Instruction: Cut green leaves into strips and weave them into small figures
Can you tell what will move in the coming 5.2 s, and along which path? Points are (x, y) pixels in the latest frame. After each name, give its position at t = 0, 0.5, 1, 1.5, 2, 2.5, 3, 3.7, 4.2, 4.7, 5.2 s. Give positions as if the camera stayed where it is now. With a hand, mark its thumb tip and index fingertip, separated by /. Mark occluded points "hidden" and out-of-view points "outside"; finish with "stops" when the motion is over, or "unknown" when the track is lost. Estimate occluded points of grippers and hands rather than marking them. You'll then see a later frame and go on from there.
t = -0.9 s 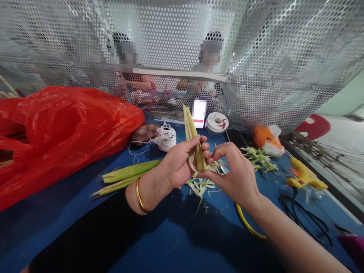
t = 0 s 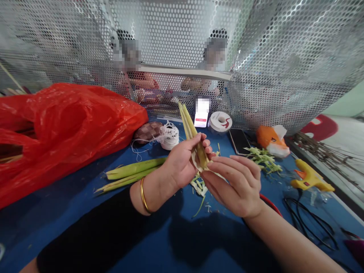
bundle of green leaf strips: (193, 137) (196, 140) (193, 137) (207, 135) (233, 153) (236, 153) (237, 157) (209, 171) (201, 171) (198, 176) (186, 163)
left hand: (201, 136)/(205, 136) (204, 140)/(207, 141) (201, 137)/(205, 137) (216, 143)/(219, 151) (226, 153)/(230, 176) (231, 158)/(228, 179) (225, 158)/(237, 173) (227, 154)/(227, 158) (224, 154)/(220, 160) (226, 156)/(224, 165) (210, 150)/(211, 158)
right hand: (207, 173)/(202, 179) (206, 177)/(204, 188) (208, 172)/(213, 164) (231, 147)/(228, 136) (248, 131)/(238, 130) (248, 133)/(241, 136) (260, 130)/(257, 133) (222, 149)/(226, 159) (224, 148)/(220, 146) (222, 150)/(223, 157) (222, 149)/(217, 148)

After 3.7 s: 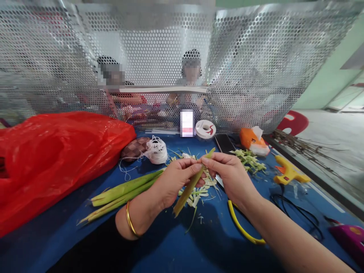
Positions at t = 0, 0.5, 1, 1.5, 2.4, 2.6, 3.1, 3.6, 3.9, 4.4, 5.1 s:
bundle of green leaf strips: (192, 184) (184, 184) (182, 190) (168, 179) (66, 213) (72, 210) (75, 212) (95, 205) (113, 206) (130, 223) (125, 225)
length of thin white string: (126, 170) (126, 170) (126, 170) (126, 170) (126, 170) (127, 173) (132, 164) (162, 177) (158, 191) (158, 212) (156, 208)
left hand: (206, 164)/(208, 167) (203, 164)/(202, 171) (205, 166)/(206, 175) (189, 164)/(191, 171) (96, 183)/(105, 187) (97, 183)/(106, 186) (99, 183)/(108, 187) (116, 180)/(122, 184) (136, 180)/(138, 186) (145, 185)/(150, 187) (137, 187)/(140, 185)
right hand: (201, 160)/(206, 170) (202, 159)/(199, 158) (201, 161)/(204, 167) (202, 160)/(199, 159) (151, 178)/(149, 179) (131, 177)/(132, 174) (149, 161)/(148, 165) (181, 184)/(187, 190) (182, 208)/(186, 211) (174, 233)/(177, 237) (227, 211)/(222, 203)

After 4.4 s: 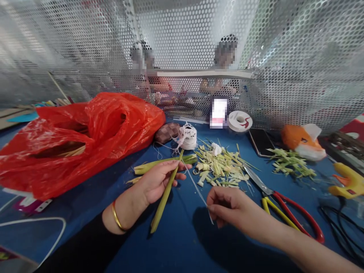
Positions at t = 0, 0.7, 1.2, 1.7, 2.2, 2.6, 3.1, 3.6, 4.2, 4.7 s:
bundle of green leaf strips: (167, 191) (162, 192) (161, 191) (161, 192) (159, 190) (159, 191) (156, 189) (161, 186) (194, 185) (161, 158)
scissors with red and yellow handles: (276, 202) (271, 202) (279, 198) (268, 194) (209, 176) (206, 172) (210, 177) (283, 200) (276, 201) (276, 201)
length of thin white string: (196, 187) (191, 184) (189, 185) (188, 185) (184, 183) (184, 184) (181, 182) (185, 184) (229, 165) (251, 142)
left hand: (179, 163)/(185, 166) (171, 163)/(175, 163) (169, 163)/(173, 163) (168, 162)/(172, 162) (168, 161)/(171, 162) (167, 161)/(170, 161) (163, 159)/(167, 158) (172, 155)/(175, 156) (220, 155)/(219, 163) (181, 138)/(182, 141)
right hand: (208, 209)/(211, 213) (260, 204)/(254, 196) (287, 210)/(278, 192) (275, 205)/(251, 181) (204, 181)/(199, 184) (197, 172)/(197, 176) (202, 182)/(200, 184) (278, 200)/(276, 190) (227, 164)/(225, 170) (310, 124)/(313, 128)

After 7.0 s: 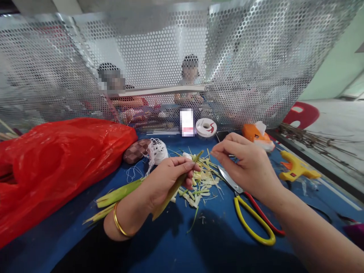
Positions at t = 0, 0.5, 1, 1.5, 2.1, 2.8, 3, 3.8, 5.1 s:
bundle of green leaf strips: (177, 186) (179, 187) (177, 183) (174, 173) (169, 173) (172, 168) (171, 169) (171, 174) (174, 175)
length of thin white string: (205, 157) (212, 150) (211, 153) (191, 164) (196, 162) (195, 161) (193, 162) (201, 168) (192, 167)
left hand: (197, 163)/(199, 171) (199, 164)/(199, 171) (198, 164)/(197, 173) (193, 161)/(194, 171) (188, 161)/(191, 168) (191, 161)/(195, 168) (188, 157)/(192, 162) (198, 174)/(199, 179) (190, 161)/(194, 167)
right hand: (218, 151)/(214, 159) (226, 141)/(224, 150) (224, 146)/(224, 153) (192, 167)/(192, 170) (200, 165)/(204, 171) (196, 162)/(197, 170) (197, 167)/(195, 173) (202, 163)/(205, 172) (194, 184)/(193, 194)

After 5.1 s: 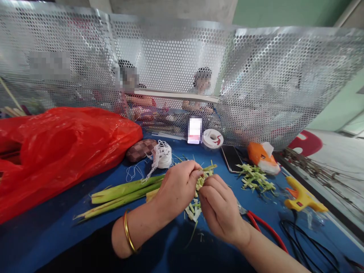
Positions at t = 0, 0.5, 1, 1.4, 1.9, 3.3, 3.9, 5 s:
bundle of green leaf strips: (181, 182) (178, 183) (185, 179) (182, 182) (178, 187) (181, 185) (183, 192) (179, 178)
length of thin white string: (202, 177) (211, 181) (205, 172) (202, 175) (201, 179) (203, 175) (203, 183) (202, 169)
left hand: (200, 170)/(203, 177) (205, 188)/(205, 195) (203, 172)/(203, 173) (202, 173)/(205, 174) (200, 179)/(205, 182) (201, 176)/(205, 180) (201, 177)/(206, 179) (198, 165)/(198, 167)
right hand: (203, 195)/(201, 207) (215, 174)/(215, 186) (216, 168)/(220, 177) (206, 187)/(209, 202) (200, 192)/(202, 204) (210, 175)/(212, 191) (204, 198)/(203, 212) (207, 173)/(209, 182)

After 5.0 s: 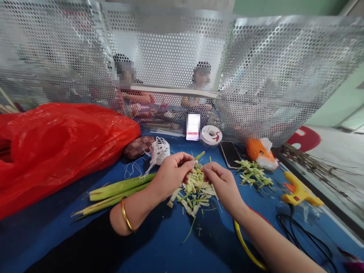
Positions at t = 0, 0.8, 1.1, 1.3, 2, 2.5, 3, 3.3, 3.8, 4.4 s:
bundle of green leaf strips: (176, 174) (182, 187) (183, 189) (179, 197) (172, 213) (165, 228) (156, 250) (154, 257) (156, 251) (155, 256)
length of thin white string: (200, 165) (201, 176) (199, 178) (199, 176) (186, 182) (183, 192) (181, 202) (180, 202) (179, 199) (178, 197)
left hand: (196, 162)/(195, 164) (198, 175)/(201, 180) (198, 176)/(202, 180) (203, 173)/(200, 175) (192, 177)/(192, 174) (185, 190)/(187, 185) (185, 205)/(186, 202) (180, 207)/(183, 211) (177, 203)/(177, 205) (180, 202)/(179, 209)
right hand: (205, 169)/(206, 179) (207, 178)/(203, 192) (201, 187)/(197, 198) (204, 181)/(201, 194) (191, 185)/(185, 184) (186, 196)/(187, 202) (182, 204)/(183, 208) (181, 202)/(181, 207) (184, 197)/(177, 197) (184, 195)/(176, 192)

